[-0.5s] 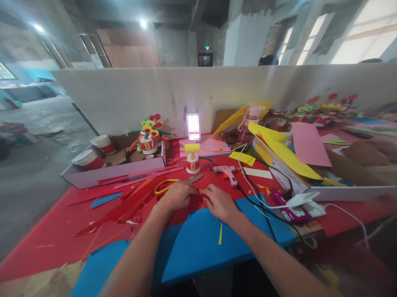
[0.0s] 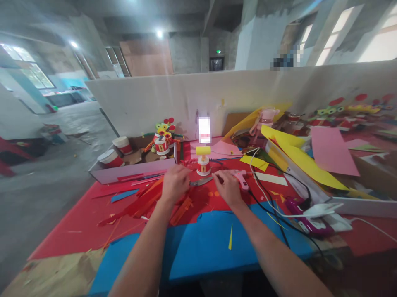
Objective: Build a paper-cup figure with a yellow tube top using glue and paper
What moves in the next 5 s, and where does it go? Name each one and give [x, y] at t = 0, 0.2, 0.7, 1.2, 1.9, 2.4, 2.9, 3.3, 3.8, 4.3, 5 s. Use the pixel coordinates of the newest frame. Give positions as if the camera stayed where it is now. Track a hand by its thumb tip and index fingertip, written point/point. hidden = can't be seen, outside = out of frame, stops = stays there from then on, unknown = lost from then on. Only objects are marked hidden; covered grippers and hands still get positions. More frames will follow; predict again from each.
white marker pen: hidden hidden hidden hidden hidden [228, 178] [235, 184] [238, 190] stops
left hand: [183, 177]/[190, 174] [159, 173]/[163, 173] unknown
right hand: [214, 175]/[213, 179] [214, 178]/[214, 183] [217, 175]/[217, 181] [216, 177]/[216, 183] [216, 176]/[217, 183] [219, 176]/[212, 176] [226, 177]/[225, 182] [221, 185]/[225, 188] [220, 187]/[225, 191] stops

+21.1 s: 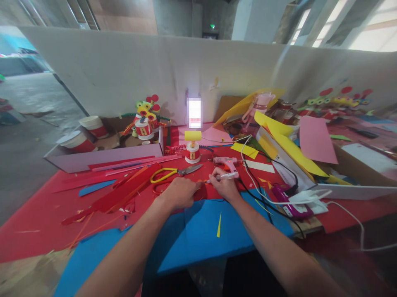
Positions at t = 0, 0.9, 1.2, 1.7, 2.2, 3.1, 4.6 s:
white marker pen: [226, 176] [226, 176] [226, 176] [225, 182] [221, 178] [219, 178] [218, 179]
left hand: [190, 195]/[200, 185] [190, 195]/[201, 185] [190, 195]/[201, 185] [182, 185]/[193, 182] [181, 188]/[195, 184] stops
right hand: [209, 175]/[214, 180] [210, 175]/[215, 181] [210, 175]/[215, 180] [207, 172]/[211, 174] [204, 171]/[207, 176] [204, 177]/[208, 181] [203, 177]/[208, 181]

